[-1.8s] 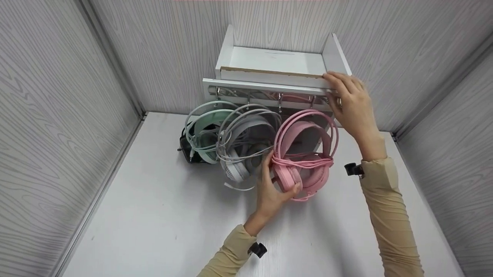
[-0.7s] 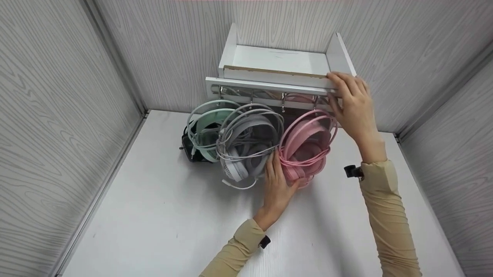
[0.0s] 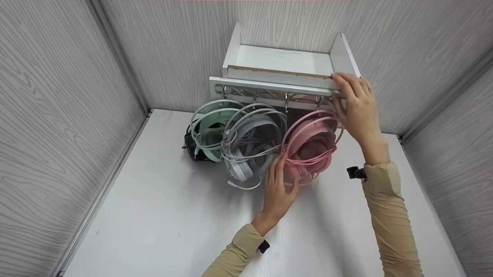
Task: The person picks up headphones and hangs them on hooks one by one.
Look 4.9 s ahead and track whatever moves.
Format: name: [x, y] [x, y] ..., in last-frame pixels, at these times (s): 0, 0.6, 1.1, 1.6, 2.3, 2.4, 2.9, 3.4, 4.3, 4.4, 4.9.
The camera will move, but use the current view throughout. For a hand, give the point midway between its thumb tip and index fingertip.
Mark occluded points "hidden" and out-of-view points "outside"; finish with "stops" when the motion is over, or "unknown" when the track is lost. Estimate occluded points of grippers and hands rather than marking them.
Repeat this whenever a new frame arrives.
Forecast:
left hand: [289, 162] [282, 164] [252, 158] [208, 152] [176, 146] [175, 145] [179, 141] [183, 139] [186, 135] [187, 137] [190, 139]

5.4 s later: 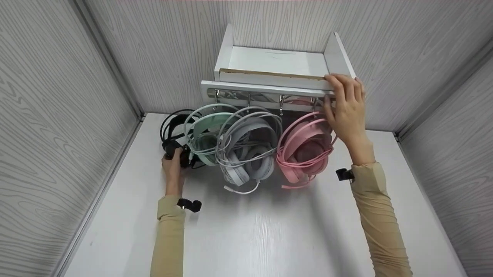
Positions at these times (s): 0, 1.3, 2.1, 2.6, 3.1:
black headphones: [180, 141] [150, 142] [135, 143] [140, 141] [154, 138]
left hand: [172, 146] [139, 155] [132, 163] [137, 164] [151, 165]

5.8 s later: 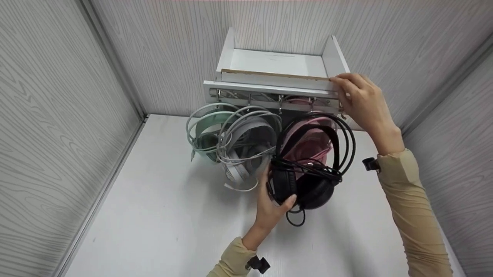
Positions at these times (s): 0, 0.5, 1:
black headphones: [310, 164] [325, 158] [330, 160]
left hand: [279, 174] [300, 169] [311, 171]

